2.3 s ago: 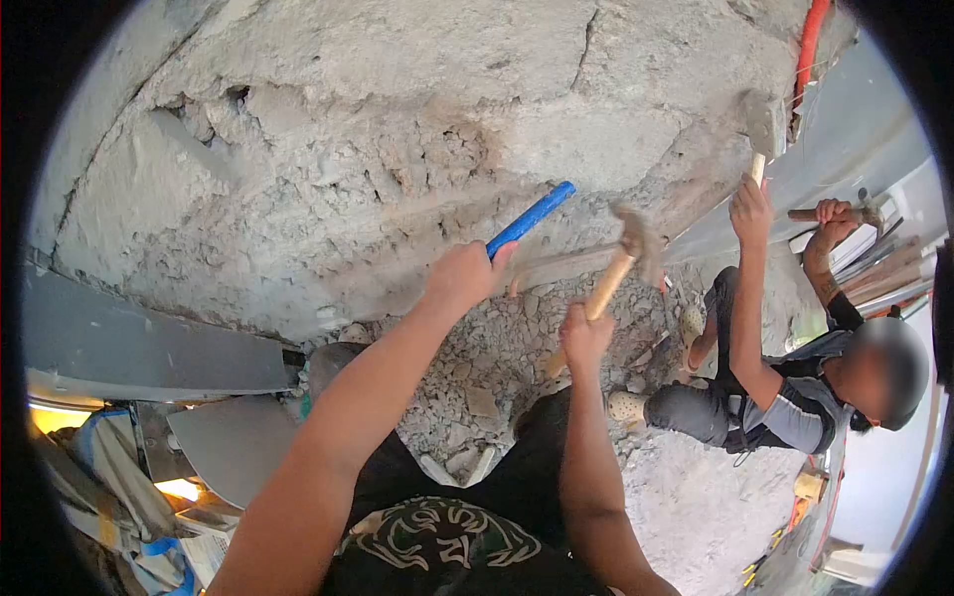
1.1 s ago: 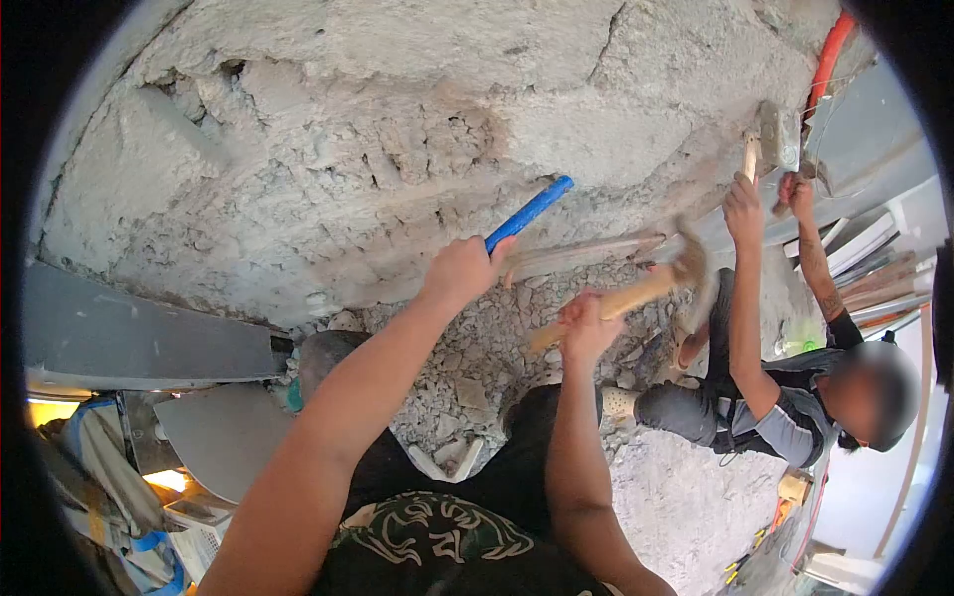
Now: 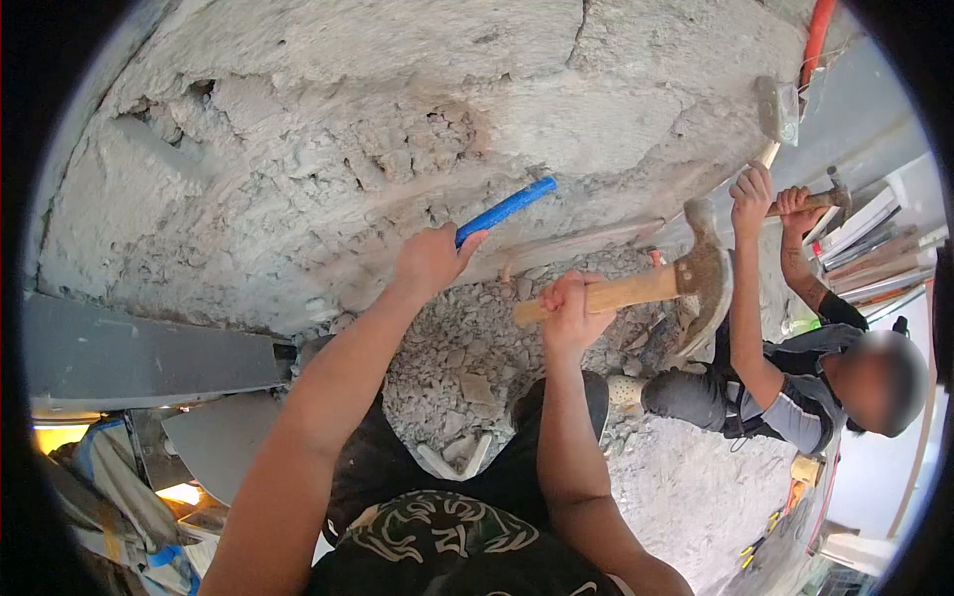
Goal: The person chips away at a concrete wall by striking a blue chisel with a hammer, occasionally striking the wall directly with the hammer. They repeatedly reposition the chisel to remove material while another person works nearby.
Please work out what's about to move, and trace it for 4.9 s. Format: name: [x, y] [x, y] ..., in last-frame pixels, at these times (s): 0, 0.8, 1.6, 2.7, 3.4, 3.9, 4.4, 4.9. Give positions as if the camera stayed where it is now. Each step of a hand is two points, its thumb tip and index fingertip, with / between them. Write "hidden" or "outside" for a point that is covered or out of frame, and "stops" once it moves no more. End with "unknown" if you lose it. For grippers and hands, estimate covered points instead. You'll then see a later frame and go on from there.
claw hammer with wooden handle: [641, 289] [682, 355] [569, 263] [581, 264] [617, 265] [567, 267] [617, 292] [563, 293]
left hand: [482, 231]/[450, 238] [500, 229]/[472, 258] [499, 220]/[471, 253] [500, 231]/[471, 260] [500, 233]/[472, 260] [501, 224]/[472, 252] [493, 247]/[468, 239] [464, 243]/[441, 237]
right hand: [572, 270]/[571, 277] [634, 286]/[634, 286] [535, 286]/[535, 291] [544, 284]/[545, 283] [573, 274]/[571, 276] [533, 280]/[532, 291] [572, 292]/[572, 299] [538, 298]/[538, 313]

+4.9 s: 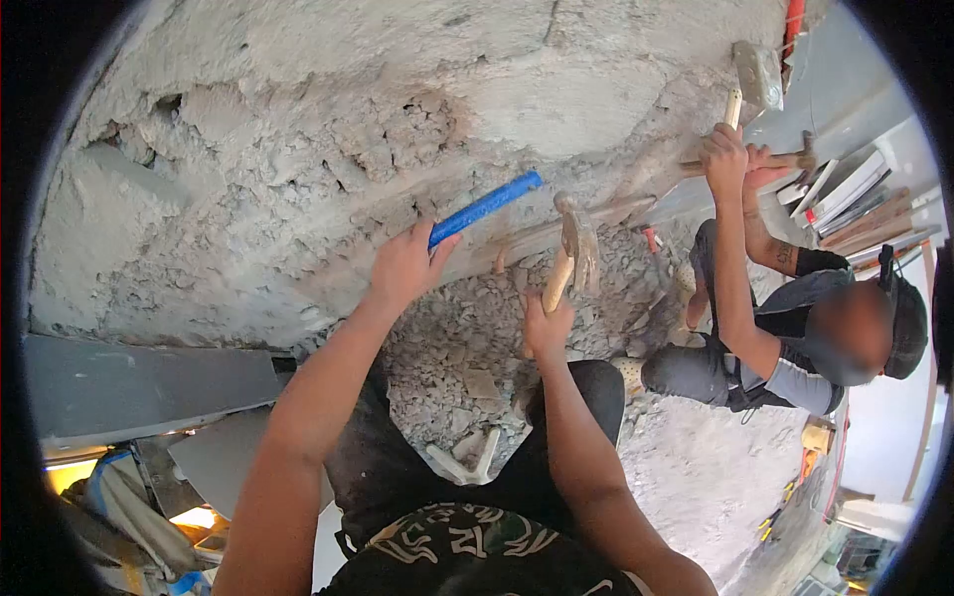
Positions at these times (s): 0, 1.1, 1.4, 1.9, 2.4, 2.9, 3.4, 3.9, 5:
claw hammer with wooden handle: [559, 279] [606, 311] [554, 246] [559, 245] [556, 248] [562, 253] [572, 250] [572, 250] [594, 261]
left hand: [453, 235]/[428, 232] [460, 230]/[439, 238] [462, 230]/[440, 239] [465, 231]/[442, 240] [467, 230]/[444, 239] [469, 232]/[446, 241] [469, 230]/[449, 240] [469, 228]/[449, 236] [472, 240]/[453, 250]
right hand: [534, 286]/[535, 301] [518, 273]/[518, 283] [526, 270]/[523, 290] [527, 263]/[527, 274] [519, 276]/[524, 281] [528, 275]/[531, 281] [529, 262]/[533, 271] [531, 265]/[530, 270] [542, 281]/[545, 285]

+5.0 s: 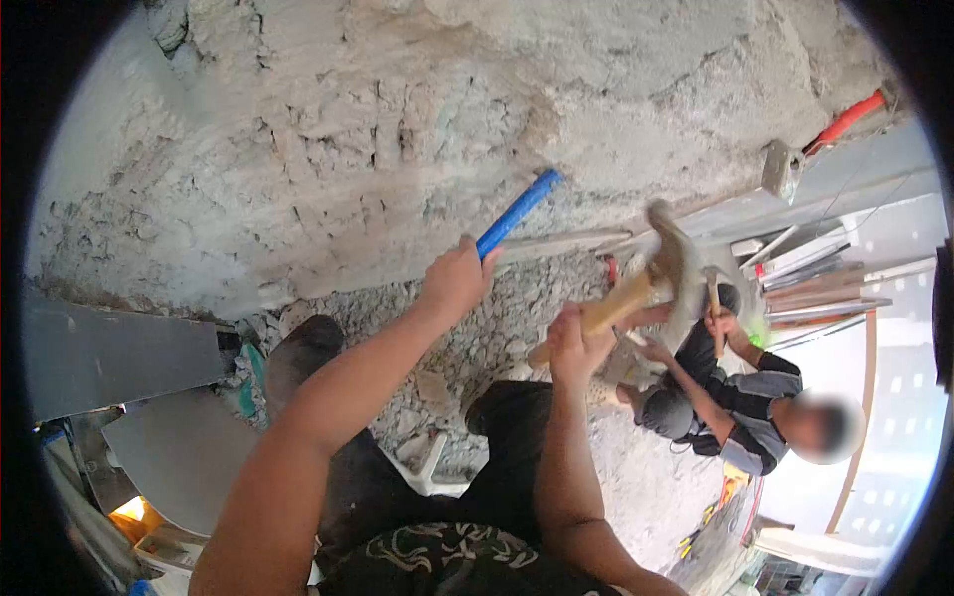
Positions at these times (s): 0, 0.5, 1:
claw hammer with wooden handle: [620, 302] [610, 291] [599, 289]
right hand: [568, 312]/[568, 315] [559, 295]/[555, 304] [547, 285]/[551, 285]

